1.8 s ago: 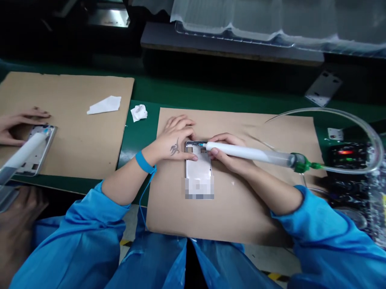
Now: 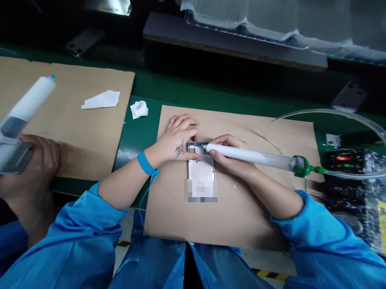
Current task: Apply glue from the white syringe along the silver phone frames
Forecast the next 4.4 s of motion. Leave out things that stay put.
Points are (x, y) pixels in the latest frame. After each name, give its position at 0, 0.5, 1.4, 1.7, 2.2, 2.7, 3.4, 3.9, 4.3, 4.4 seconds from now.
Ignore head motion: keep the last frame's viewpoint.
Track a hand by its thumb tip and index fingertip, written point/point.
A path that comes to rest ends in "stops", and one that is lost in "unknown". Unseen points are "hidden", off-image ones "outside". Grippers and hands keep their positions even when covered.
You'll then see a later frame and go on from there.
white glue syringe: (256, 157) (256, 157) (260, 155) (261, 154) (261, 155) (262, 154) (257, 156) (263, 155) (283, 168) (255, 176)
left hand: (204, 163)/(193, 143) (204, 163)/(193, 144) (203, 164)/(194, 143) (204, 164)/(194, 143) (204, 164)/(194, 143) (205, 164)/(195, 144) (205, 163)/(195, 144) (205, 164)/(195, 144) (204, 139)/(199, 127) (197, 130)/(191, 115)
right hand: (206, 151)/(210, 146) (206, 150)/(211, 146) (210, 149)/(214, 147) (209, 148)/(214, 146) (209, 147)/(215, 146) (208, 146)/(215, 144) (206, 147)/(212, 144) (208, 145)/(215, 144) (235, 151)/(227, 137) (217, 161)/(213, 138)

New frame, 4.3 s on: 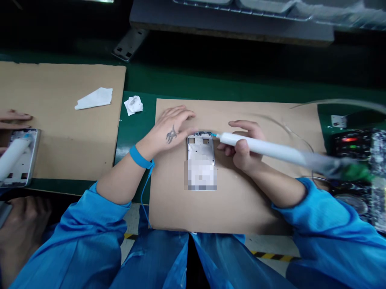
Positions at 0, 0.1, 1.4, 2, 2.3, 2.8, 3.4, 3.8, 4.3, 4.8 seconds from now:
white glue syringe: (283, 154) (255, 165) (163, 83) (195, 78) (211, 84) (221, 140) (287, 132) (267, 141) (260, 143) (262, 144)
silver phone frame: (201, 161) (201, 161) (293, 95) stops
silver phone frame: (130, 43) (130, 43) (145, 55) (193, 53) (206, 65) (195, 169) (210, 169) (199, 169) (195, 165) (188, 165)
left hand: (201, 131)/(196, 119) (194, 122)/(187, 107) (190, 134)/(184, 107) (184, 140)/(180, 108) (174, 128)/(180, 110) (182, 130)/(182, 109) (199, 157)/(191, 132) (206, 159)/(196, 137) (208, 159)/(196, 139) (210, 150)/(196, 139)
right hand: (234, 141)/(225, 127) (216, 153)/(211, 129) (152, 84)/(152, 52) (192, 81)/(206, 49) (205, 88)/(215, 55) (208, 144)/(211, 114) (249, 131)/(226, 120) (211, 141)/(215, 136) (206, 142)/(212, 136) (206, 141)/(212, 136)

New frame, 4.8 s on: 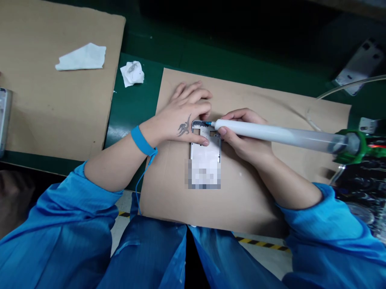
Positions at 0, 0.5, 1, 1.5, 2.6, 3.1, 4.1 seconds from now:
white glue syringe: (285, 136) (286, 136) (290, 135) (289, 133) (289, 130) stops
left hand: (217, 139)/(202, 124) (208, 145)/(203, 124) stops
right hand: (215, 128)/(221, 122) (213, 129)/(223, 123) (214, 130)/(222, 124) (216, 129)/(223, 125) (219, 127)/(227, 124) (221, 126)/(228, 124) (222, 123)/(229, 121)

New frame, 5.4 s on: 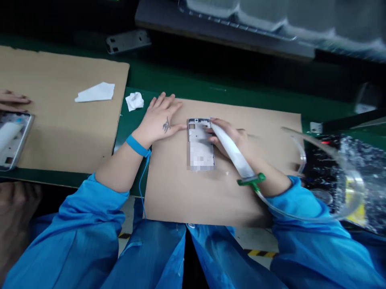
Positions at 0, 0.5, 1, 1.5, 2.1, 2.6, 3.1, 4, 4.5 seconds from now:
white glue syringe: hidden (205, 121) (148, 81) (160, 85) (160, 89) (201, 93) (233, 132) (247, 144) (245, 145)
silver phone frame: (128, 42) (128, 42) (124, 55) (141, 61) (159, 87) (203, 95) (202, 143) (197, 161) (197, 161)
left hand: (188, 124)/(181, 102) (188, 138)/(182, 103) (183, 133)/(185, 112) (185, 133)/(186, 112) (190, 141)/(186, 112) (178, 131)/(181, 110) (195, 137)/(188, 115) (200, 150)/(194, 135) (199, 150)/(196, 136)

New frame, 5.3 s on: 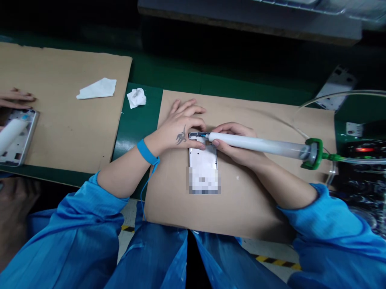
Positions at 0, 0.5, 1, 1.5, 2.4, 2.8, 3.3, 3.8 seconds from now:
white glue syringe: (262, 145) (263, 145) (267, 144) (266, 144) (271, 141) (271, 141) (271, 141) (265, 144)

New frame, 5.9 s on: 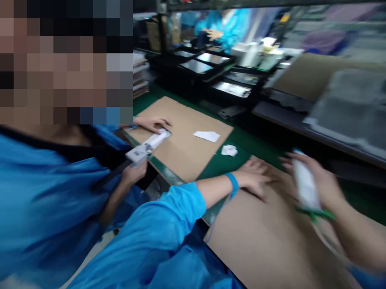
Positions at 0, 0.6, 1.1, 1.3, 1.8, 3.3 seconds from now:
white glue syringe: (306, 186) (234, 126) (264, 142) (266, 142) (362, 198) outside
silver phone frame: (232, 112) (232, 111) (258, 129) (265, 130) (351, 174) (280, 210)
left hand: (270, 205)/(278, 181) (265, 197)/(272, 184) (265, 202)/(279, 178) (263, 202)/(278, 173) (258, 170)/(267, 157) (276, 207)/(286, 182)
right hand: (275, 160)/(271, 151) (227, 122)/(230, 113) (255, 141)/(270, 125) (265, 144)/(277, 129) (333, 194)/(357, 172) outside/(382, 206)

